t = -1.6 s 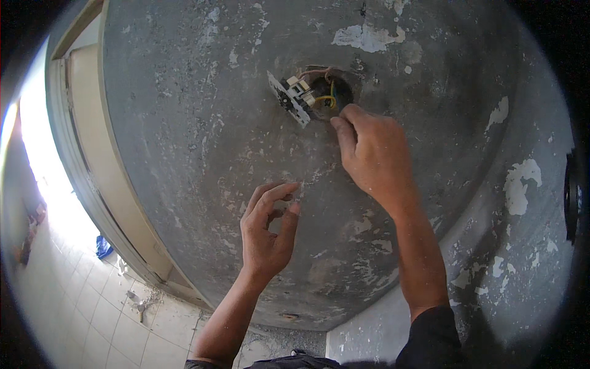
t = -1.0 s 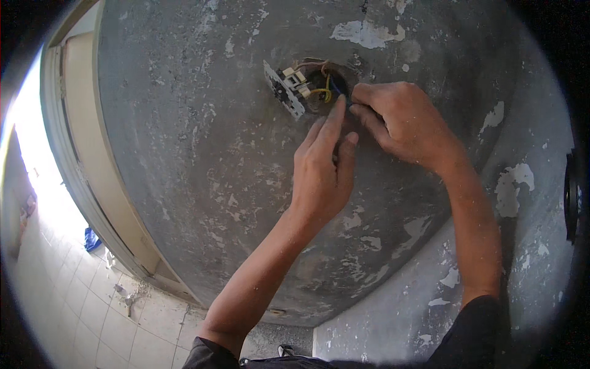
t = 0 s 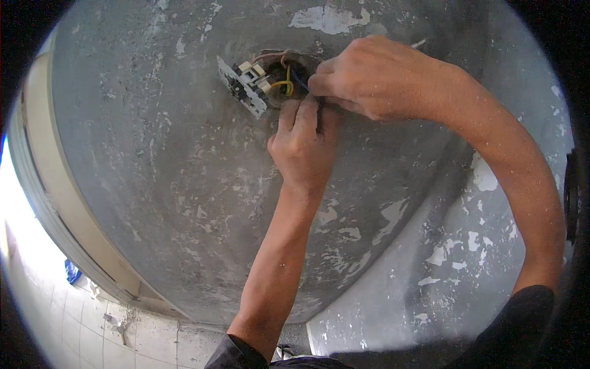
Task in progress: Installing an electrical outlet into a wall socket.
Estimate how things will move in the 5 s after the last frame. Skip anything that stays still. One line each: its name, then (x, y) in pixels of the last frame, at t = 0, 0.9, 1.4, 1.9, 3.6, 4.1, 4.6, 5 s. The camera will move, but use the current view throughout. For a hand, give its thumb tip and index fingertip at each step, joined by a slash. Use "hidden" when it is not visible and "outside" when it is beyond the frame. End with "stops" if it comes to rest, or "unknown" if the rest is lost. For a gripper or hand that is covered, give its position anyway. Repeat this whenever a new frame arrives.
electrical outlet with metal frame: (245, 86) (245, 86) (228, 89) (218, 90) (222, 73) stops
blue wire: (301, 83) (307, 92) (293, 84) (294, 78) hidden hidden (266, 77) hidden
left hand: (322, 107)/(315, 99) (281, 160)/(263, 135) (235, 93)/(197, 75) (228, 107)/(209, 74) (209, 95)/(203, 40) (207, 92)/(195, 44) (232, 88)/(192, 48) (208, 98)/(199, 47)
right hand: (340, 94)/(332, 86) (339, 119)/(344, 102) (296, 110)/(302, 96) (285, 119)/(295, 87) (286, 95)/(292, 77) (289, 93)/(276, 74) (280, 91)/(280, 70) (273, 100)/(267, 83)

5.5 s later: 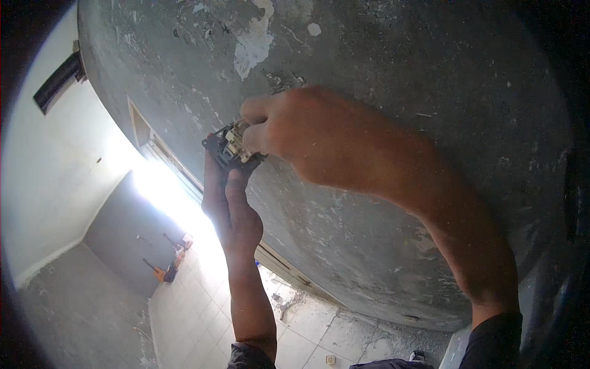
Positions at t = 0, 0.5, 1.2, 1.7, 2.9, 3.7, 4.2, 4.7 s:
electrical outlet with metal frame: (232, 148) (231, 147) (235, 148) (232, 148) (232, 147) (242, 144) (250, 139) (255, 136)
left hand: (229, 169)/(215, 137) (229, 169)/(216, 137) (230, 173)/(214, 140) (231, 172)/(213, 140) (231, 168)/(219, 140) (251, 167)/(221, 133) (261, 165)/(227, 128) (288, 157)/(216, 125)
right hand: (284, 140)/(264, 138) (285, 139)/(266, 137) (275, 129)/(264, 126) (278, 135)/(270, 138) (280, 142)/(264, 134) (291, 138)/(276, 130) (286, 139)/(269, 124) (296, 131)/(280, 116)

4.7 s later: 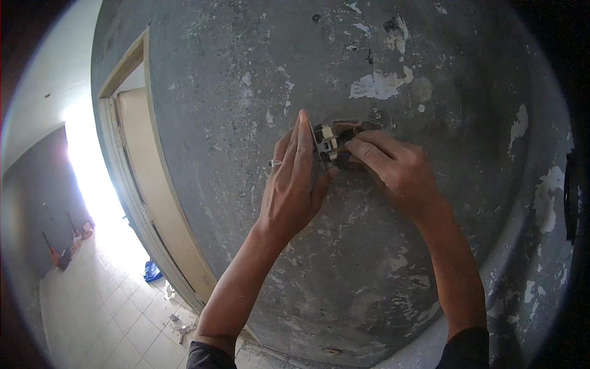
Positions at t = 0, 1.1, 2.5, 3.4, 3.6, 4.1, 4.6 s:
blue wire: hidden (340, 147) hidden (352, 147) (344, 156) (338, 156) (338, 156)
left hand: (329, 173)/(305, 116) (323, 156)/(306, 102) (322, 165)/(318, 107) (320, 159)/(312, 102) (327, 159)/(317, 99) (319, 162)/(316, 106) (317, 162)/(313, 103)
right hand: (361, 157)/(356, 140) (351, 148)/(352, 131) (357, 140)/(350, 163) (366, 150)/(369, 133) (353, 158)/(353, 141) (350, 155)/(345, 145) (353, 155)/(347, 145)

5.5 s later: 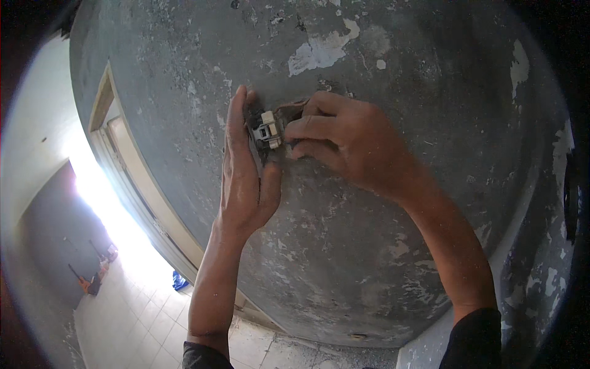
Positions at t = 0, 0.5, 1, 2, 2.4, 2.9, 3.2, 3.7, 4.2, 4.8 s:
electrical outlet with metal frame: (264, 132) (248, 124) (247, 131) (255, 128) (252, 127) (251, 134) (245, 135) (244, 135) (245, 134) (252, 128)
left hand: (268, 159)/(239, 94) (256, 132)/(235, 81) (255, 128)/(230, 88) (271, 137)/(233, 88) (257, 137)/(228, 86) (271, 149)/(203, 95) (260, 143)/(200, 96) (260, 146)/(200, 97) (257, 147)/(204, 97) (263, 133)/(219, 83)
right hand: (300, 149)/(296, 137) (284, 116)/(274, 113) (287, 124)/(279, 124) (304, 128)/(298, 125) (304, 129)/(298, 122) (302, 153)/(292, 143) (296, 148)/(285, 139) (295, 153)/(281, 139) (291, 156)/(281, 141) (290, 132)/(285, 121)

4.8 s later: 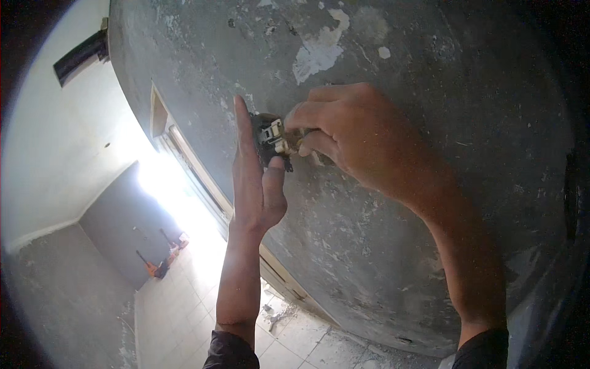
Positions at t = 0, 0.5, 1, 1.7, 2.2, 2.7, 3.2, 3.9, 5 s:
electrical outlet with metal frame: (271, 139) (273, 134) (278, 128) (274, 139) (277, 146) (282, 141) (289, 140) (277, 132) (272, 131)
blue wire: hidden hidden hidden hidden (312, 143) (310, 143) (316, 142) (308, 119) (294, 107)
left hand: (276, 146)/(237, 99) (252, 144)/(249, 90) (280, 144)/(257, 85) (269, 154)/(250, 90) (303, 166)/(244, 95) (295, 157)/(254, 95) (303, 158)/(242, 100) (292, 154)/(268, 106) (281, 147)/(284, 129)
right hand: (308, 140)/(301, 129) (324, 127)/(319, 122) (321, 125)/(313, 117) (311, 129)/(310, 123) (321, 141)/(317, 128) (319, 134)/(316, 124) (324, 132)/(322, 120) (313, 129)/(322, 118) (298, 124)/(306, 116)

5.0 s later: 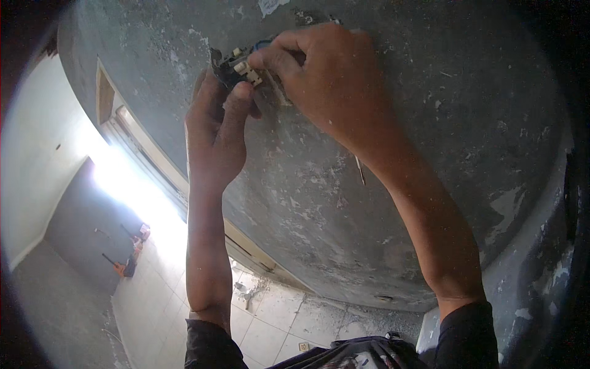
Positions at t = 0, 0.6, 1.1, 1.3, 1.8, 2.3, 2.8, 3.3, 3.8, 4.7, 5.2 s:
electrical outlet with metal frame: (236, 71) (243, 82) (239, 88) (240, 89) (243, 88) (243, 89) (247, 88) (248, 84) (256, 92) (267, 90) (270, 73)
blue wire: (261, 44) (274, 45) (270, 45) (272, 46) (282, 53) (279, 52) (285, 51) (284, 46) (287, 50) (295, 50) (287, 50)
yellow-green wire: hidden hidden hidden hidden (266, 75) (269, 79) (272, 74) (272, 81) (291, 81) (305, 64) (292, 73)
left hand: (247, 84)/(248, 71) (261, 23)/(262, 32) (258, 36)/(248, 52) (260, 44)/(257, 61) (256, 41)/(259, 59) (259, 44)/(258, 59) (262, 42)/(262, 59) (268, 38)/(265, 57) (268, 42)/(264, 68) (277, 47)/(272, 70) (266, 33)/(268, 56)
right hand: (266, 60)/(274, 55) (272, 63)/(278, 62) (271, 65)/(281, 63) (268, 68)/(282, 67) (252, 122)/(277, 68) (253, 123)/(286, 68) (257, 121)/(289, 61) (254, 122)/(290, 77) (294, 102)/(308, 75) (311, 104)/(312, 92) (315, 52)/(311, 35)

